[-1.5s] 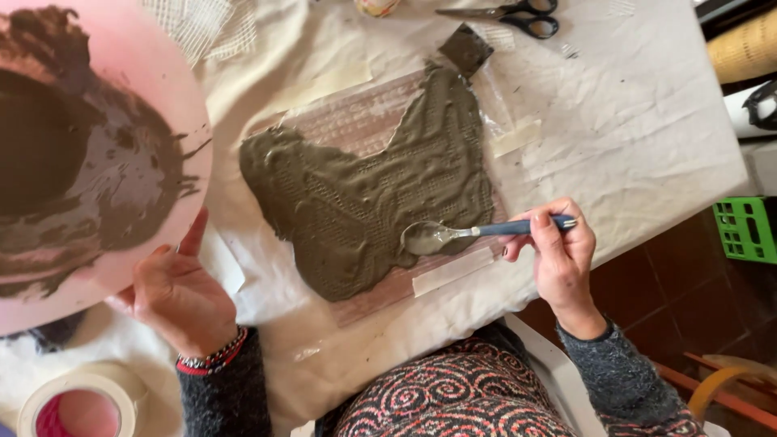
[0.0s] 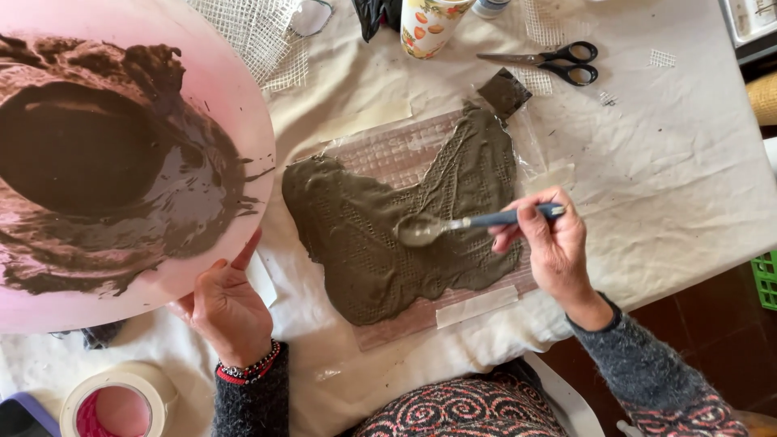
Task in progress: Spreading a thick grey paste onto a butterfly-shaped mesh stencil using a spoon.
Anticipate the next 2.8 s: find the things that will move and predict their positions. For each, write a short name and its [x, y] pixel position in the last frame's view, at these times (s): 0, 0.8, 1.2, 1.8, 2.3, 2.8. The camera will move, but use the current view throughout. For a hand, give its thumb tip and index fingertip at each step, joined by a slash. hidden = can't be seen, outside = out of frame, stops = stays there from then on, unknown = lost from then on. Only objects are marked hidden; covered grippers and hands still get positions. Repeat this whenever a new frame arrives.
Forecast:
pink plastic mixing bowl: [103, 158] [102, 155] [115, 146] [123, 139] [264, 65] [712, 150]
blue-handled metal spoon: [478, 222] [509, 258] [559, 164] [563, 229] [663, 181] outside
left hand: [225, 271]/[162, 246] [218, 269]/[147, 246] [227, 266]/[158, 237] [225, 262]/[162, 231] [290, 262]/[284, 243] [597, 246]/[607, 169]
right hand: [530, 208]/[522, 209] [569, 239]/[556, 245] [620, 149]/[608, 158] [623, 208]/[610, 220] outside outside

